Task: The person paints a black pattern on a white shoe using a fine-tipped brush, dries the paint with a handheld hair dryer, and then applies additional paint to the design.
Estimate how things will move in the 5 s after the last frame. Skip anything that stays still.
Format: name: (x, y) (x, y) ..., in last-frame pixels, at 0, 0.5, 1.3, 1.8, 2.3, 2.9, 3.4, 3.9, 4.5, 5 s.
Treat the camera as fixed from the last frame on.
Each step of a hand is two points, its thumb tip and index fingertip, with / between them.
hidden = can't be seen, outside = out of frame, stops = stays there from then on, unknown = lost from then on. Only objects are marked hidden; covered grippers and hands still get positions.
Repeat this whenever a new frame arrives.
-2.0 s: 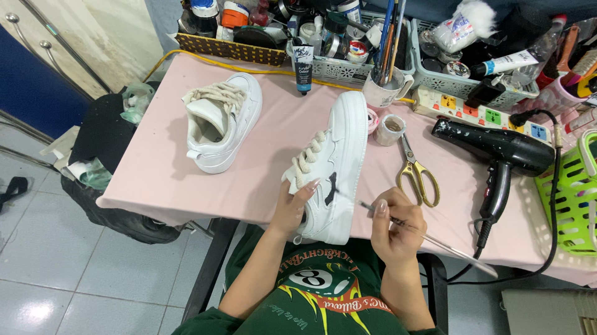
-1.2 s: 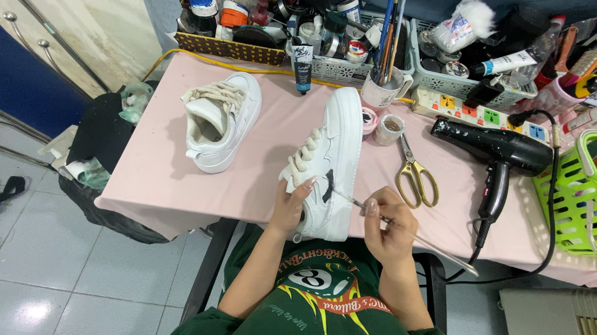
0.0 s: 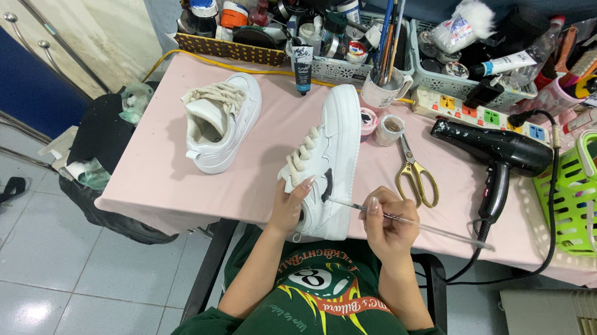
white sneaker with black painted pattern: (326, 165) (325, 160) (321, 124) (315, 137) (315, 141) (313, 142) (314, 121) (323, 119) (321, 120) (327, 122)
long thin paintbrush with clear handle: (409, 222) (432, 207) (416, 127) (398, 136) (382, 147) (376, 143) (441, 113) (408, 123) (402, 119) (431, 100)
left hand: (306, 185)/(308, 169) (306, 178)/(310, 164) (311, 122)/(308, 118) (303, 126)/(301, 130) (302, 132)/(299, 133) (302, 133)/(297, 133) (302, 112)/(305, 115) (308, 120)/(312, 116) (307, 121)/(311, 120) (306, 132)/(306, 125)
right hand: (373, 199)/(384, 207) (405, 185)/(413, 194) (384, 119)/(395, 121) (372, 127)/(386, 128) (354, 137)/(369, 133) (348, 133)/(361, 131) (426, 106)/(436, 112) (387, 119)/(396, 115) (388, 118)/(396, 114) (402, 101)/(417, 95)

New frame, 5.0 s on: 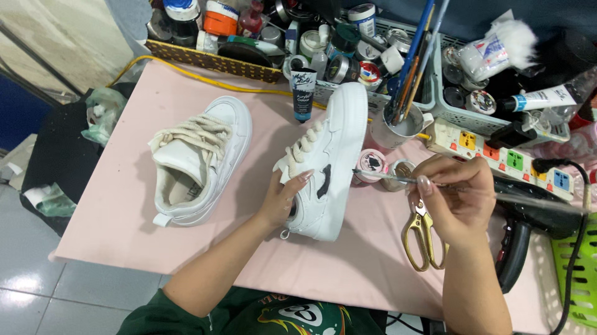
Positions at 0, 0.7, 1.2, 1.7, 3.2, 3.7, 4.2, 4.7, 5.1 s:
long thin paintbrush with clear handle: (462, 190) (429, 181) (430, 182) (431, 184) (429, 183) (425, 186) stops
left hand: (302, 179)/(302, 165) (304, 188)/(310, 174) stops
right hand: (424, 181)/(444, 178) (386, 179)/(403, 174) (383, 181)/(401, 174) (384, 183)/(403, 175) (383, 180)/(402, 172) (379, 182)/(398, 173) stops

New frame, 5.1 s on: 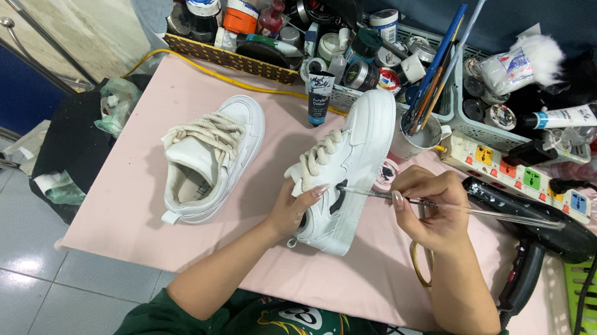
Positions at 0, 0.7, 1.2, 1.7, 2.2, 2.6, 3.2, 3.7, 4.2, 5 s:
white sneaker with black painted pattern: (341, 174) (339, 171) (338, 170) (337, 170) (336, 168) (336, 167) (333, 167) stops
long thin paintbrush with clear handle: (449, 207) (450, 208) (448, 212) (445, 211) (450, 211) (442, 213) (429, 217) (429, 216) (427, 215) (428, 223)
left hand: (317, 193)/(322, 176) (315, 190)/(321, 174) (315, 188)/(321, 174) (313, 188)/(319, 174) (311, 186)/(317, 173) (310, 185)/(313, 173) (309, 183)/(315, 171) stops
right hand: (395, 198)/(417, 192) (395, 199)/(416, 196) (393, 200)/(414, 195) (392, 199)/(413, 196) (394, 203)/(414, 198) (387, 204)/(408, 199) (377, 208)/(399, 204) stops

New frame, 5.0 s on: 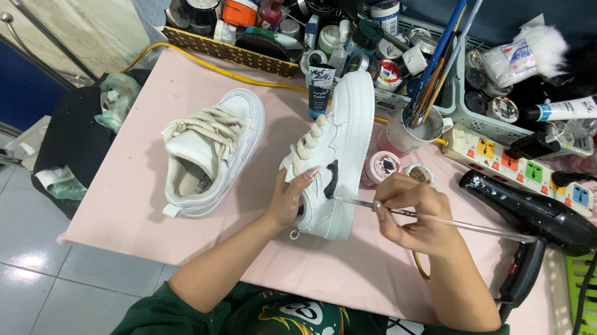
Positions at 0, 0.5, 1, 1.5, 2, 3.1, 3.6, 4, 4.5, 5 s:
white sneaker with black painted pattern: (331, 158) (331, 158) (333, 158) (334, 158) (334, 160) (336, 160) (332, 158) (320, 149) stops
long thin paintbrush with clear handle: (431, 218) (430, 215) (434, 214) (429, 230) (441, 209) (437, 221) (496, 200) (455, 169) (438, 166) (443, 162)
left hand: (308, 176)/(315, 162) (308, 176)/(313, 163) (308, 177)/(312, 163) (310, 180)/(313, 165) (311, 180)/(315, 164) (314, 183)/(318, 169) (306, 181)/(316, 170) (298, 171)/(302, 161) (300, 173)/(307, 165) (302, 175)/(310, 165)
right hand: (377, 205)/(397, 200) (376, 201)/(396, 198) (379, 203)/(398, 198) (379, 201)/(399, 199) (392, 190)/(415, 189) (387, 190)/(408, 190) (452, 168)/(472, 173) (424, 174)/(435, 165) (410, 169)/(423, 162) (413, 172)/(423, 165)

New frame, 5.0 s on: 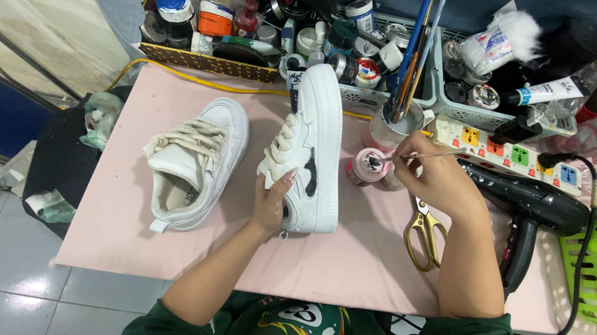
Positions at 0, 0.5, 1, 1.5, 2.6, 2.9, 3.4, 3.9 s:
white sneaker with black painted pattern: (307, 154) (315, 156) stops
long thin paintbrush with clear handle: (422, 155) (464, 206) (415, 225) (409, 223) (425, 217) (419, 210) (414, 223) (418, 219)
left hand: (287, 179)/(295, 168) (295, 183)/(297, 169) (303, 190)/(306, 174) stops
right hand: (394, 167)/(403, 159) (420, 180)/(445, 179) (369, 196)/(384, 196) stops

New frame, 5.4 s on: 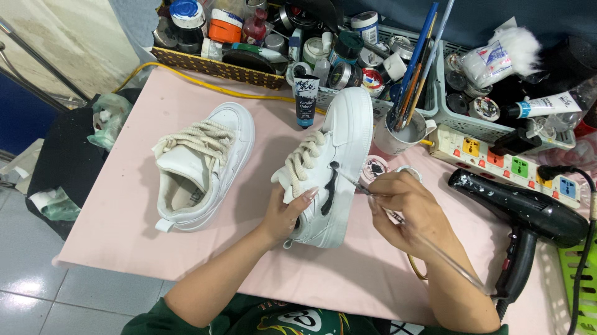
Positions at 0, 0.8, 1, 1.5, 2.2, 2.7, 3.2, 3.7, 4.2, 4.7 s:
long thin paintbrush with clear handle: (411, 231) (415, 229) (415, 231) (410, 230) (428, 221) (434, 206) (434, 214) (431, 215) stops
right hand: (372, 201)/(385, 200) (374, 202)/(387, 198) (374, 203)/(387, 201) (374, 210)/(385, 205) (381, 196)/(396, 195) (390, 187)/(409, 188) (385, 188)/(405, 190) (384, 192)/(403, 194) (381, 195)/(399, 197) (380, 196)/(397, 198)

